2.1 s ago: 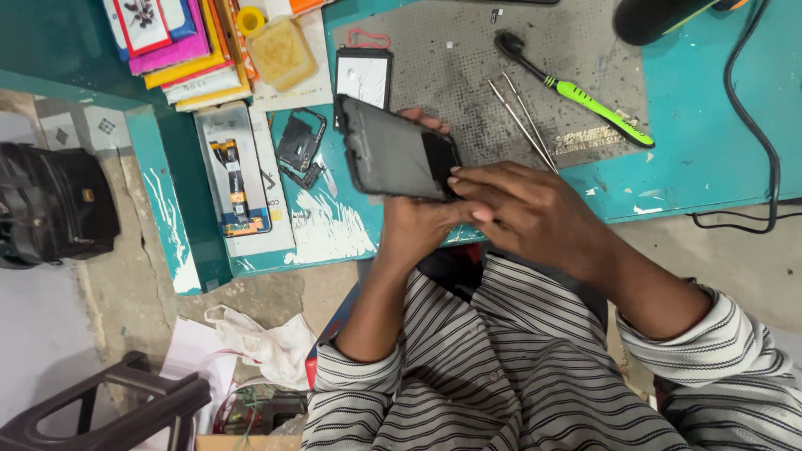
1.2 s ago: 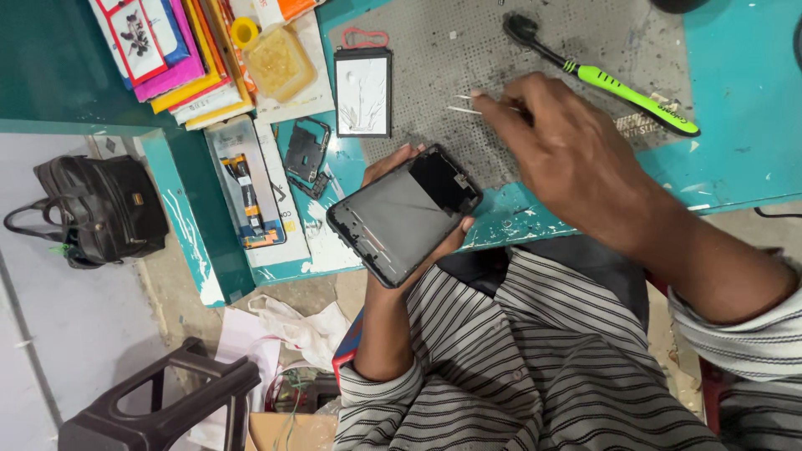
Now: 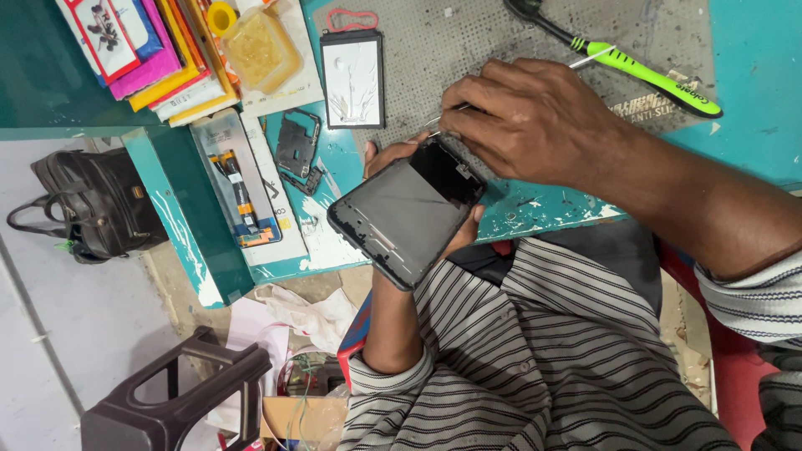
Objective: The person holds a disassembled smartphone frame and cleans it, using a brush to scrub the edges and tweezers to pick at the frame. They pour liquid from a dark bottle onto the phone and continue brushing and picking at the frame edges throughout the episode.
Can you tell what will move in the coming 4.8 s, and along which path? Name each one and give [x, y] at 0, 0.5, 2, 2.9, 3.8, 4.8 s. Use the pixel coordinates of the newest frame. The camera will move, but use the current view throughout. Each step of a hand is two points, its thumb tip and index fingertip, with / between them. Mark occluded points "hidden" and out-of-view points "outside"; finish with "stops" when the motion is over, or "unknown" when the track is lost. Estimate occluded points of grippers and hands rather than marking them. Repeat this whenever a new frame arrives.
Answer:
metal tweezers: [516, 90] [516, 89] [530, 84] [536, 87] [545, 86] [535, 88]
left hand: [489, 204]/[436, 144] [489, 203]/[442, 148] [490, 205]/[447, 154] [490, 203]/[442, 148] [493, 203]/[445, 151] [487, 205]/[450, 163]
right hand: [465, 138]/[450, 120] [464, 138]/[450, 120] [472, 140]/[457, 122] [475, 143]/[461, 128] [485, 149]/[467, 134] [479, 147]/[466, 135]

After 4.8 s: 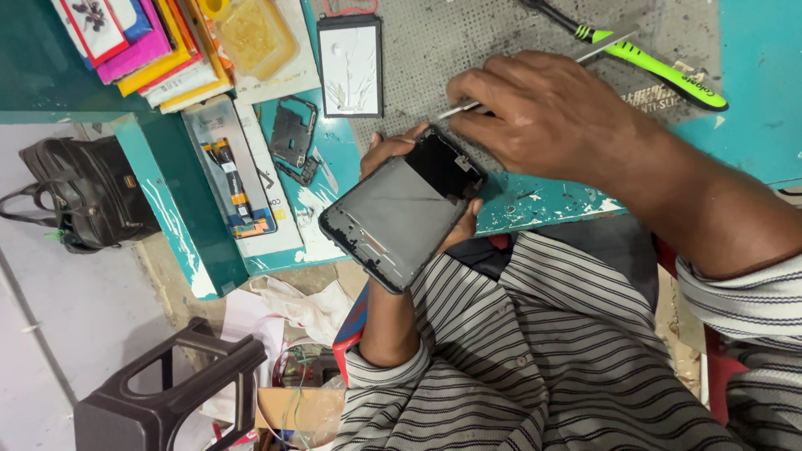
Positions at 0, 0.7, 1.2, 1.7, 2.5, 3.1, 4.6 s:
disassembled smartphone frame: [402, 207] [400, 206] [400, 208] [401, 207] [399, 207] [400, 207] [357, 250]
left hand: [485, 195]/[448, 152] [486, 192]/[449, 151] [485, 193]/[452, 156] [485, 195]/[451, 154] [485, 194]/[448, 146] [482, 195]/[449, 150] [437, 255]/[353, 191]
right hand: [478, 136]/[465, 123] [464, 130]/[449, 114] [464, 132]/[452, 116] [467, 124]/[452, 113] [465, 121]/[451, 111] [472, 126]/[457, 114] [520, 84]/[512, 65]

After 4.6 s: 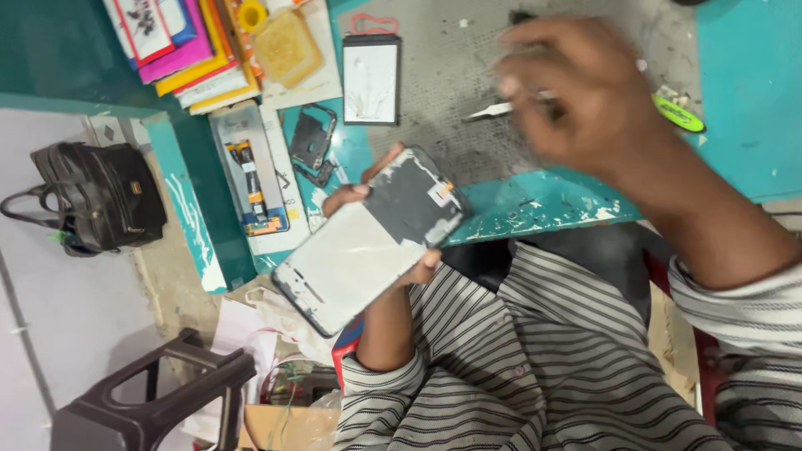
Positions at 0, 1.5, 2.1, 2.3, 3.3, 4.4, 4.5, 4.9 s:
disassembled smartphone frame: [370, 241] [381, 248] [386, 246] [383, 245] [355, 241] [377, 193] [380, 193] [388, 193]
metal tweezers: [545, 98] [537, 113] stops
green and black toothbrush: [664, 108] [501, 101] [513, 137] [538, 63] [552, 97] stops
dark bottle with label: hidden outside outside outside outside [570, 14] [569, 16] [565, 19]
left hand: [445, 249]/[369, 186] [459, 252]/[387, 200] [456, 241]/[397, 187] [460, 243]/[385, 195] [431, 232]/[351, 191] [454, 163]/[360, 137] [455, 165]/[362, 139] [458, 164]/[367, 135]
right hand: [525, 97]/[519, 79] [473, 124]/[481, 105] [503, 157]/[506, 142] [505, 65]/[519, 47] outside [565, 30]/[547, 42] [559, 30]/[545, 42] [550, 37]/[539, 47]

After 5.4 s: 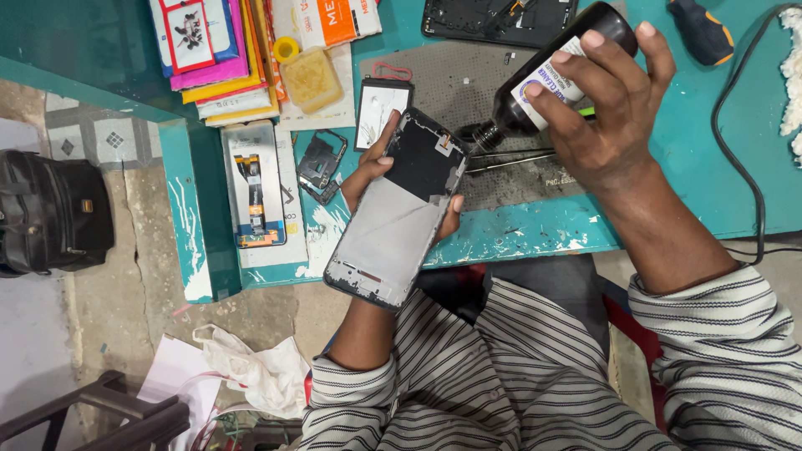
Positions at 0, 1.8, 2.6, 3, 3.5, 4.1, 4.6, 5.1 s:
disassembled smartphone frame: [396, 209] [398, 222] [410, 198] [404, 213] [394, 216] [392, 199] stops
metal tweezers: [521, 158] [521, 158] [516, 159] [519, 143] [526, 160] [535, 181] [531, 183] [530, 187]
dark bottle with label: [558, 78] [665, 18] [665, 18] [665, 18] hidden hidden hidden hidden
left hand: [462, 192]/[390, 155] [458, 220]/[402, 169] [466, 203]/[442, 174] [460, 207]/[418, 161] [450, 209]/[406, 155] [451, 205]/[406, 140] [453, 201]/[428, 167] [457, 203]/[423, 145]
right hand: [540, 90]/[531, 94] [624, 44]/[666, 19] [492, 182]/[492, 161] [510, 158]/[496, 145] [510, 198]/[479, 165] [502, 200]/[482, 175] [487, 187]/[477, 174] [484, 189]/[478, 176]

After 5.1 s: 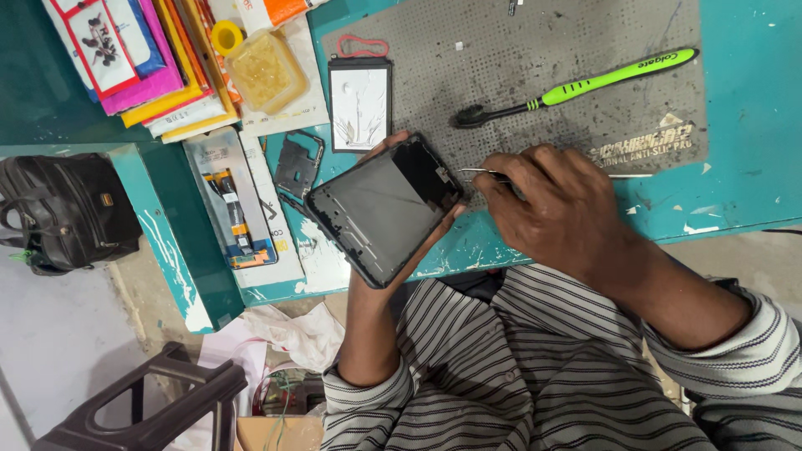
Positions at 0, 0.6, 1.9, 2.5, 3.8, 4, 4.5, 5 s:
disassembled smartphone frame: [385, 209] [390, 206] [384, 209] [384, 210] [429, 266] [429, 266] [428, 266] [402, 254]
metal tweezers: [554, 173] [558, 183] [543, 172] [542, 172] [564, 200] stops
left hand: [465, 207]/[416, 146] [460, 200]/[439, 182] [459, 203]/[441, 182] [460, 206]/[437, 177] [459, 231]/[430, 221] [463, 233]/[431, 222] [462, 229]/[430, 221] [463, 222]/[403, 198]
right hand: [496, 191]/[487, 177] [490, 198]/[486, 176] [492, 193]/[475, 175] [490, 185]/[468, 169] [493, 215]/[486, 205] [493, 217]/[486, 207] [495, 217]/[488, 209] [500, 216]/[485, 202]

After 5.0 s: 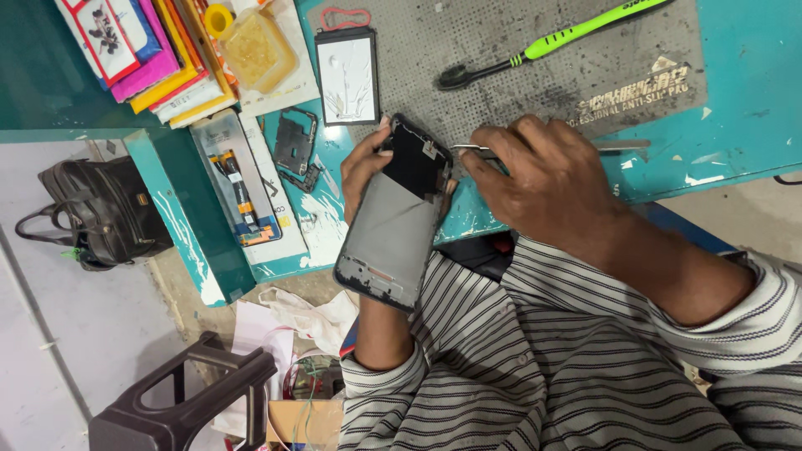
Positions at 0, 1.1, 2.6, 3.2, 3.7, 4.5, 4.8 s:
disassembled smartphone frame: [393, 212] [378, 203] [376, 204] [377, 203] [379, 204] [388, 208] [396, 213]
metal tweezers: [551, 147] [543, 143] [547, 144] [548, 143] [536, 138] [541, 144] [550, 155]
left hand: [454, 178]/[390, 154] [451, 175]/[373, 141] [450, 179]/[372, 142] [453, 177]/[373, 142] [453, 178]/[374, 144] [456, 179]/[383, 148] [459, 179]/[395, 156]
right hand: [489, 169]/[473, 154] [477, 160]/[464, 150] [481, 161]/[466, 149] [482, 160]/[466, 147] [484, 155]/[456, 138] [479, 157]/[460, 144] [482, 171]/[466, 156]

